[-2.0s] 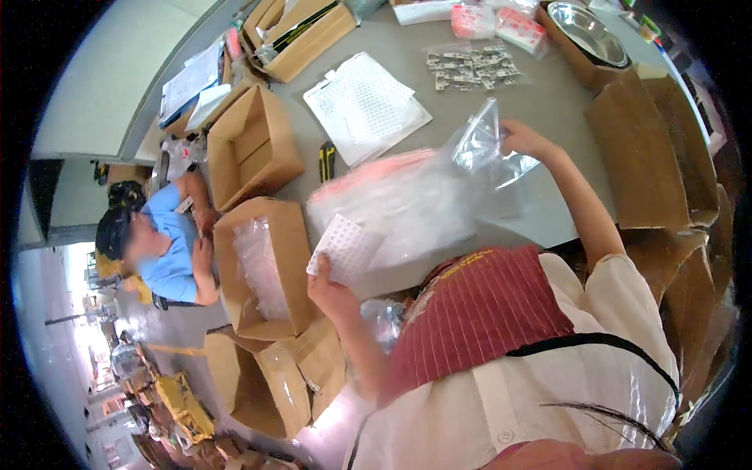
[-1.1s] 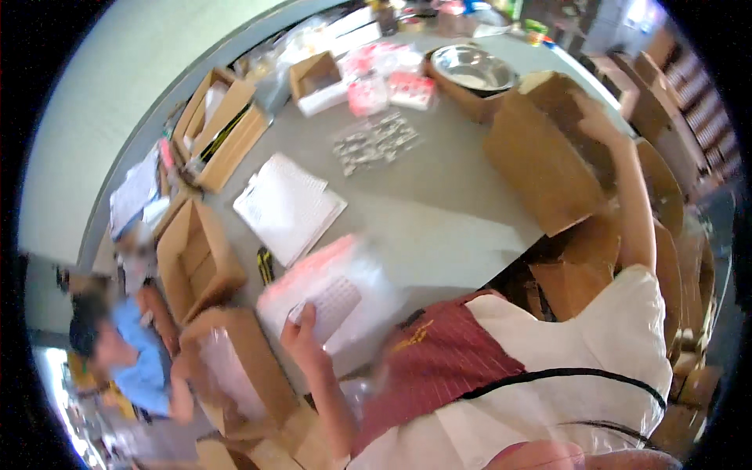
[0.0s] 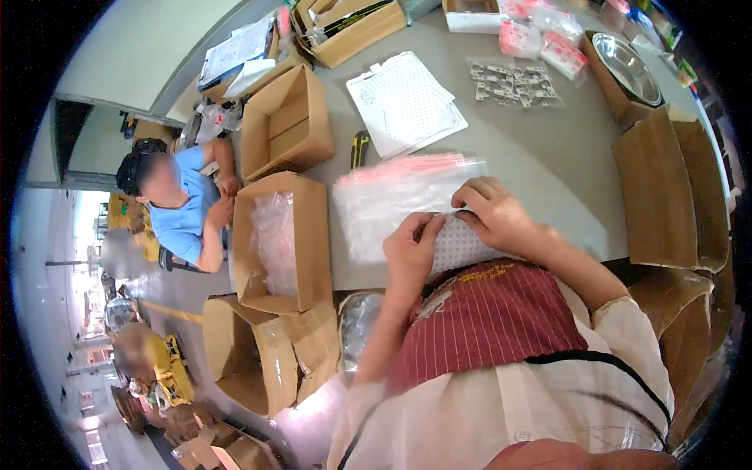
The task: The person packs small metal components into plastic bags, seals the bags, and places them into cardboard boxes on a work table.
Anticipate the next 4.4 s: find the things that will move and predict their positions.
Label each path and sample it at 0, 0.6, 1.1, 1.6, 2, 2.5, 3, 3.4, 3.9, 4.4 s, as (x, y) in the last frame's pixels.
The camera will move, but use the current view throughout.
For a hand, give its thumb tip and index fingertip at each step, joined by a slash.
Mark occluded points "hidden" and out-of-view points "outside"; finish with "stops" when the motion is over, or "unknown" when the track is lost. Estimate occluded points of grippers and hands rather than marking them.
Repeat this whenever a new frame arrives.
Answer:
white sticker sheet: (461, 242) (445, 243) (320, 262) (340, 256) (364, 245) (409, 249) (427, 248) (423, 250) (400, 245) (378, 253)
clear zip bag: hidden (408, 206) (409, 208) (462, 200) (509, 175) stops
clear zip bag: hidden hidden hidden hidden (416, 203) (453, 195) (481, 173) stops
clear zip bag: hidden hidden hidden hidden hidden hidden hidden (402, 205) (421, 203) (431, 205)
left hand: (438, 221)/(435, 218) (429, 221)/(427, 222) (290, 266)/(292, 263) (301, 257)/(310, 260) (332, 240)/(337, 242) (402, 230)/(399, 230) (417, 221)/(418, 221) (408, 224)/(411, 226) (366, 229)/(372, 231) (339, 246)/(344, 245)
right hand: (467, 215)/(463, 203) (455, 221)/(445, 210) (480, 182)/(479, 176) (493, 190)/(499, 181) (469, 192)/(468, 185) (489, 183)/(489, 171) (434, 226)/(425, 212) (437, 214)/(432, 205) (481, 185)/(484, 180) (469, 189)/(467, 180)

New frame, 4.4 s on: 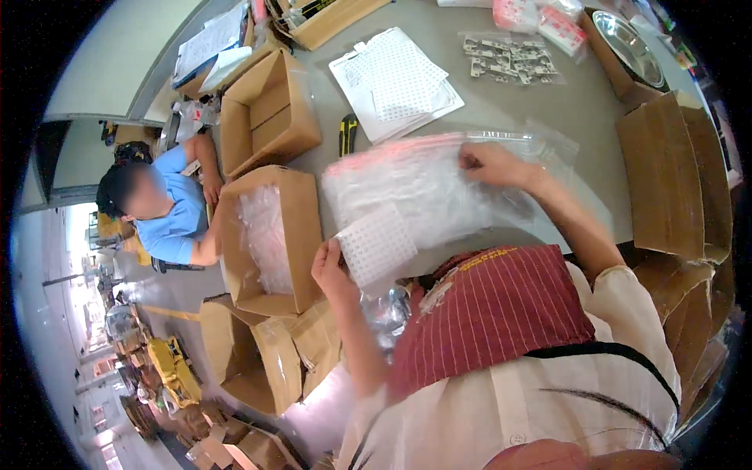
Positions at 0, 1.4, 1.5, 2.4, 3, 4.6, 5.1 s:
white sticker sheet: (376, 246) (370, 231) (370, 234) (377, 232) (394, 235) (375, 229) (369, 247)
clear zip bag: (535, 176) (512, 174) (507, 176) (704, 187) hidden hidden hidden
clear zip bag: (505, 179) (496, 173) (494, 176) (703, 188) hidden hidden hidden
clear zip bag: (429, 190) (483, 183) (485, 184) (703, 189) hidden hidden hidden
left hand: (333, 241)/(339, 240) (330, 223)/(338, 225) (328, 226)/(337, 231) (338, 219)/(346, 220) (352, 220)/(359, 219) (327, 220)/(332, 215) (333, 214)/(338, 212)
right hand: (469, 173)/(467, 162) (495, 151)/(479, 124) (498, 150)/(488, 130) (702, 158)/(702, 140) (361, 84)/(367, 75) (717, 151)/(716, 148) unknown

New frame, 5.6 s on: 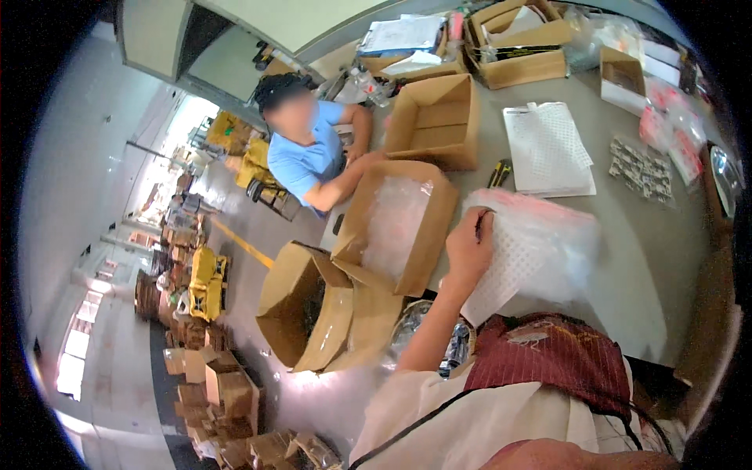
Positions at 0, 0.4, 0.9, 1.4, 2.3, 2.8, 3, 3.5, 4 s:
white sticker sheet: (501, 266) (545, 274) (554, 272) (554, 273) (561, 268) (554, 283) (551, 286) (547, 288) (544, 288)
left hand: (488, 217)/(486, 214) (536, 242)/(537, 233) (545, 259)/(547, 250) (540, 259)/(542, 250) (537, 269)/(535, 256) (543, 271)/(532, 256) (542, 268)/(535, 244) (537, 269)/(531, 265) (544, 273)/(542, 267)
right hand: (727, 237)/(726, 225) (551, 262)/(549, 229) (567, 261)/(571, 231) (561, 274)/(565, 241) (575, 271)/(580, 252) (557, 280)/(562, 256) (555, 283)/(559, 262) (555, 284)/(558, 268) (553, 287)/(557, 271)

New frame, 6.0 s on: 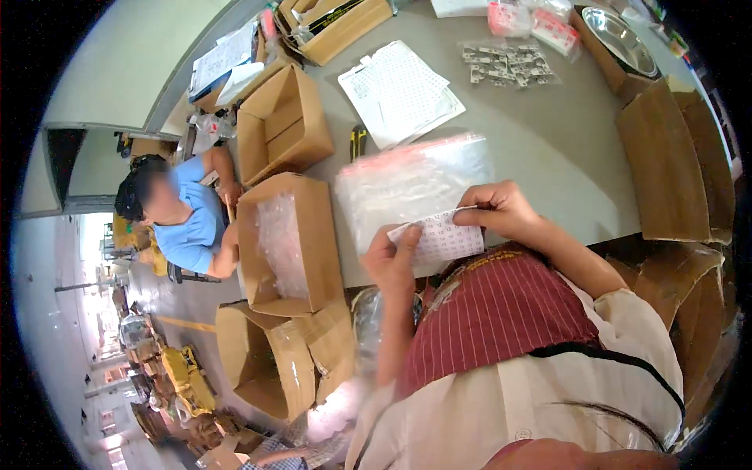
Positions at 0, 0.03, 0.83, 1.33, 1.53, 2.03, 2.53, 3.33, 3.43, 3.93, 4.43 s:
white sticker sheet: (442, 237) (441, 237) (433, 233) (413, 240) (404, 240) (394, 242) (381, 250) (421, 235) (424, 232) (424, 234) (413, 234)
clear zip bag: (414, 188) (414, 188) (414, 188) (414, 188) (414, 188) (431, 192) (501, 179) (526, 158) stops
clear zip bag: hidden hidden hidden hidden hidden hidden hidden (410, 182) (410, 182) (410, 182) (441, 183)
left hand: (416, 229)/(410, 226) (416, 229)/(409, 225) (421, 222)/(416, 215) (402, 227)/(398, 222) (391, 230)/(388, 226) (372, 229)/(371, 225) (358, 241)/(359, 237) (405, 214)/(402, 207) (412, 212)/(409, 206) (411, 215)/(407, 210) (397, 217)/(393, 211)
right hand: (459, 221)/(459, 217) (459, 221)/(459, 218) (458, 202)/(453, 192) (440, 215)/(430, 204) (430, 223)/(425, 216) (474, 184)/(476, 179) (531, 164)/(536, 155) (469, 181)/(470, 173) (445, 200)/(441, 189) (440, 204)/(441, 198) (479, 179)/(480, 173)

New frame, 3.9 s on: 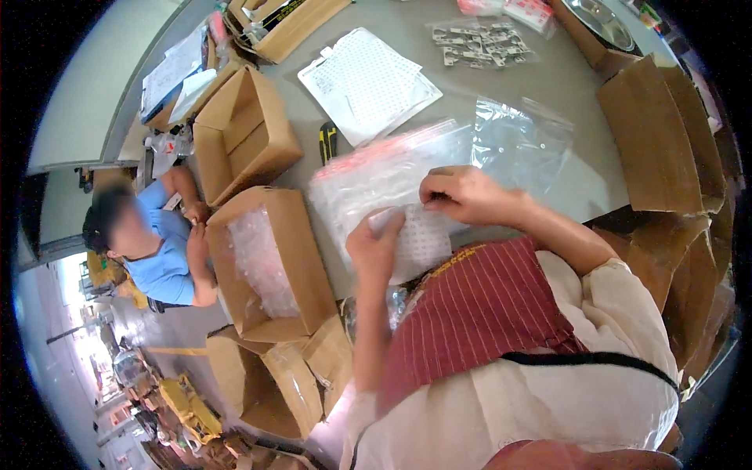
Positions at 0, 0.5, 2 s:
white sticker sheet: (417, 237) (404, 237) (434, 216)
clear zip bag: (397, 182) (425, 176) (500, 139)
left hand: (400, 218)/(394, 212) (384, 221)/(378, 215) (421, 195)/(416, 183)
right hand: (433, 204)/(433, 196) (464, 168)/(464, 161) (440, 179)/(434, 169)

